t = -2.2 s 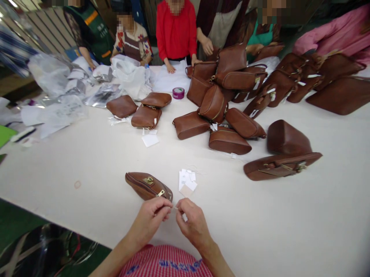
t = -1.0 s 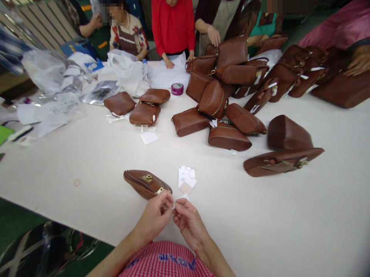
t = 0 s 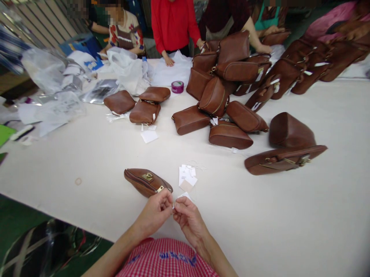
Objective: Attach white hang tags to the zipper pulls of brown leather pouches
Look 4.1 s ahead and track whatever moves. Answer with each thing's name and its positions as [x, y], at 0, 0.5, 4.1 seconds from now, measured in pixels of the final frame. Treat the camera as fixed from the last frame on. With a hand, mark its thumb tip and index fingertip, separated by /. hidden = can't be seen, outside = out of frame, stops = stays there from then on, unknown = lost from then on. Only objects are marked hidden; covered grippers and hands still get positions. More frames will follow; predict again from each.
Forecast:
brown leather pouch: [191, 120] [191, 120] [160, 174]
left hand: [178, 207]/[171, 206] [175, 204]/[168, 203] [148, 177]/[149, 175]
right hand: [174, 204]/[178, 204] [176, 203]/[180, 203] [196, 203]/[193, 206]

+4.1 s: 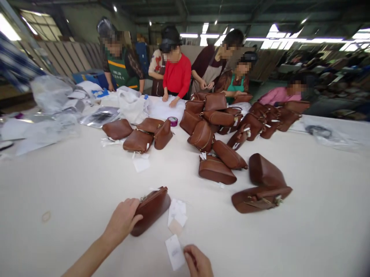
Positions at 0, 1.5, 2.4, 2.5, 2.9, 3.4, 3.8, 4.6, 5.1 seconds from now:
brown leather pouch: [151, 210] [141, 215] [141, 215] [141, 215] [141, 215] [141, 215] [141, 215] [141, 215] [146, 215]
white hang tag: [175, 252] [192, 255] [193, 245] [191, 245] [187, 257] [182, 250] [178, 244] hidden hidden
left hand: [139, 213]/[140, 210] [163, 264]/[169, 256] [178, 265]/[175, 272] [179, 267]/[176, 274] [175, 257]/[174, 267] [179, 250]/[179, 258] [172, 238]/[170, 248] [178, 232]/[177, 233] [170, 210]/[171, 205]
right hand: [187, 247]/[183, 252] [194, 250]/[193, 257] [195, 253]/[199, 245] [194, 251]/[199, 244] [194, 253]/[192, 252] [187, 241]/[179, 238] [183, 243]/[183, 257] [177, 228]/[179, 233] [175, 205]/[172, 209]

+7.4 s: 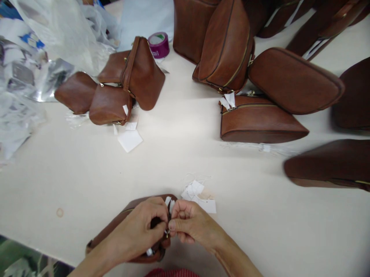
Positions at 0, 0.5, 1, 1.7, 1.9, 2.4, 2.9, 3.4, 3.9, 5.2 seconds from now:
brown leather pouch: [136, 225] [135, 230] [135, 230] [141, 237] [138, 243] [134, 251] [138, 253] [122, 249] stops
left hand: [164, 224]/[167, 235] [150, 274]/[169, 241] [161, 241]/[166, 258] [159, 243]/[162, 261] [158, 246]/[160, 267] [154, 259]/outside [157, 272]/[163, 268] outside outside outside
right hand: [167, 227]/[173, 221] [166, 246]/[173, 241] [165, 248]/[171, 242] [163, 255]/[170, 245] [162, 257]/[170, 247] outside/[170, 259] [161, 275]/[169, 264] outside/[187, 261] outside outside

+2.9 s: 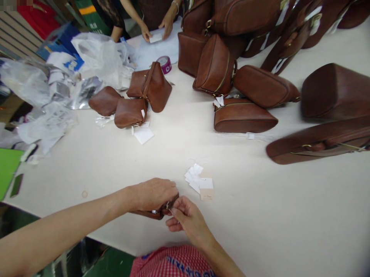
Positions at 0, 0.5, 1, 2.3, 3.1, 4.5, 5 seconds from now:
brown leather pouch: [151, 209] [141, 204] [141, 204] [141, 204] [141, 204] [141, 204] [143, 162]
white hang tag: hidden [178, 213] [174, 227] [179, 231] hidden hidden hidden
left hand: [167, 209]/[171, 205] [175, 207]/[172, 215] [173, 219]/[176, 232] [178, 230]/[179, 226] [177, 224]/[181, 229] [175, 231]/[177, 228] unknown
right hand: [170, 204]/[175, 209] [204, 191]/[187, 195] [195, 208]/[183, 203] [178, 227]/[183, 234] [178, 221]/[181, 231] [177, 222]/[180, 232] unknown

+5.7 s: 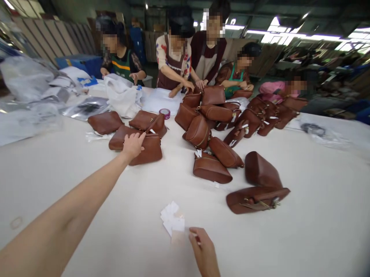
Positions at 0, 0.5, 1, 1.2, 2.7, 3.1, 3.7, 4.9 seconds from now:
brown leather pouch: [212, 168] [212, 168] [212, 168] [212, 168] [213, 173] [198, 194] [131, 226] [144, 236]
white hang tag: hidden hidden [176, 226] [178, 229] hidden hidden hidden outside
left hand: [143, 147]/[146, 137] [163, 240]/[165, 240] [165, 262]/[167, 259] [182, 259]/[184, 255] [204, 165]/[203, 167] [183, 190]/[179, 186] [127, 251]/[123, 245] [136, 229]/[148, 228]
right hand: [189, 234]/[188, 230] [180, 230]/[180, 217] [184, 228]/[182, 224] [189, 236]/[188, 242] unknown

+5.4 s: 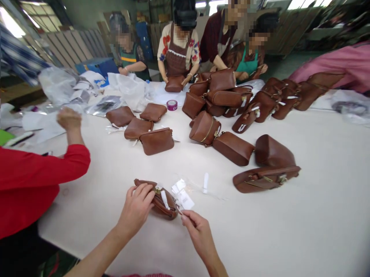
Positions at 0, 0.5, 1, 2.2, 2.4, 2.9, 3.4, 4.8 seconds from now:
brown leather pouch: [156, 199] [160, 197] [166, 193] [169, 191] stops
white hang tag: [180, 213] [183, 216] [206, 231] [202, 230] [201, 230] [198, 228] stops
left hand: [151, 200]/[156, 195] [169, 211]/[176, 206] [175, 210]/[179, 208] stops
right hand: [182, 215]/[178, 215] [186, 217]/[183, 223] [184, 217]/[182, 223] [182, 213]/[180, 219] stops

